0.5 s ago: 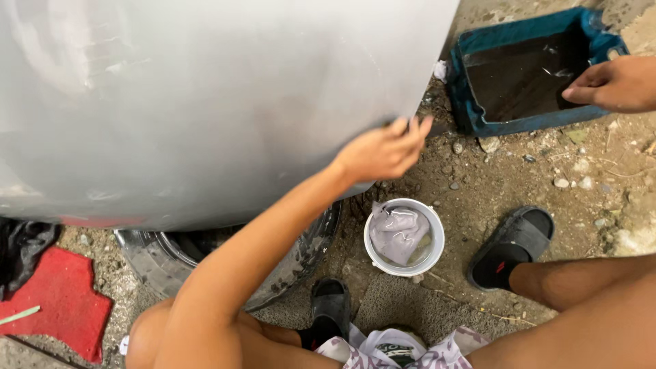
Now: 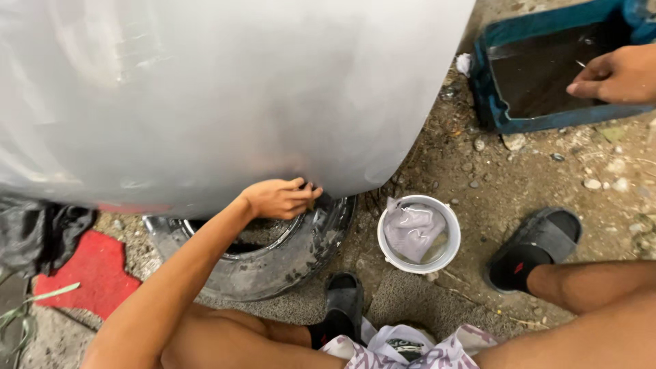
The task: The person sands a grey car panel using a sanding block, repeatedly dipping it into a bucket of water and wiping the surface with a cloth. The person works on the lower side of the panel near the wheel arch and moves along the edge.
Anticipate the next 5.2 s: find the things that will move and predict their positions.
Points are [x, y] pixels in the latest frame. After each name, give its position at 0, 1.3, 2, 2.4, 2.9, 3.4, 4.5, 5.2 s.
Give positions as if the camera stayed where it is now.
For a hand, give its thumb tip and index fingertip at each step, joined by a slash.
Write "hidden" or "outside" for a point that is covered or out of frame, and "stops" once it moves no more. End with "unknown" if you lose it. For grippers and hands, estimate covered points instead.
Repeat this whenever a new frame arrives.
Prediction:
yellow sanding block with black sandpaper: [306, 189] [4, 64] outside [264, 68] outside outside [107, 221] outside
left hand: [291, 203]/[303, 195] [25, 54]/[10, 65] outside [261, 84]/[276, 73] outside outside [92, 206]/[95, 214] outside
right hand: [551, 93]/[570, 81] [549, 93]/[561, 86] [544, 87]/[556, 77] [524, 86]/[532, 76] [536, 86]/[541, 82] [552, 86]/[557, 81] unknown

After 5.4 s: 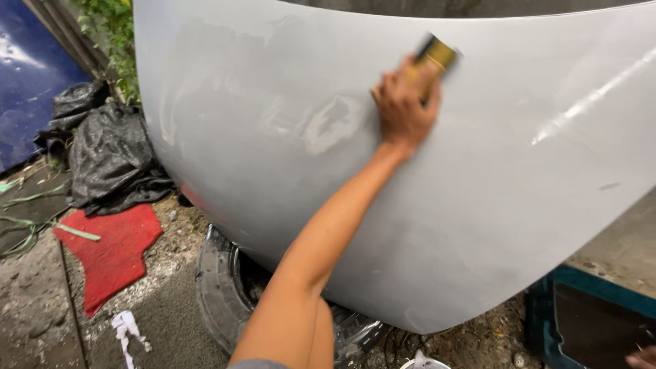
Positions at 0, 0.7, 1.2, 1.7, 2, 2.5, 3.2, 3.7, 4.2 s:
yellow sanding block with black sandpaper: [432, 64] [521, 229] [542, 252] [541, 249] [508, 236] [528, 199] [410, 253] [564, 151] [379, 253]
left hand: [436, 85]/[436, 64] [519, 258]/[513, 235] [523, 247]/[525, 219] [538, 260]/[522, 248] [511, 245]/[491, 240] [478, 204]/[466, 201] [414, 165]/[417, 146] [408, 164]/[416, 146] [385, 162]/[397, 142]
right hand: [584, 342]/[598, 349] [537, 280]/[530, 266] [561, 259]/[557, 257] [566, 249]/[573, 241] [500, 269]/[530, 224] [514, 226]/[543, 197] [423, 267]/[420, 253] [552, 174]/[568, 153] [394, 271]/[379, 254]

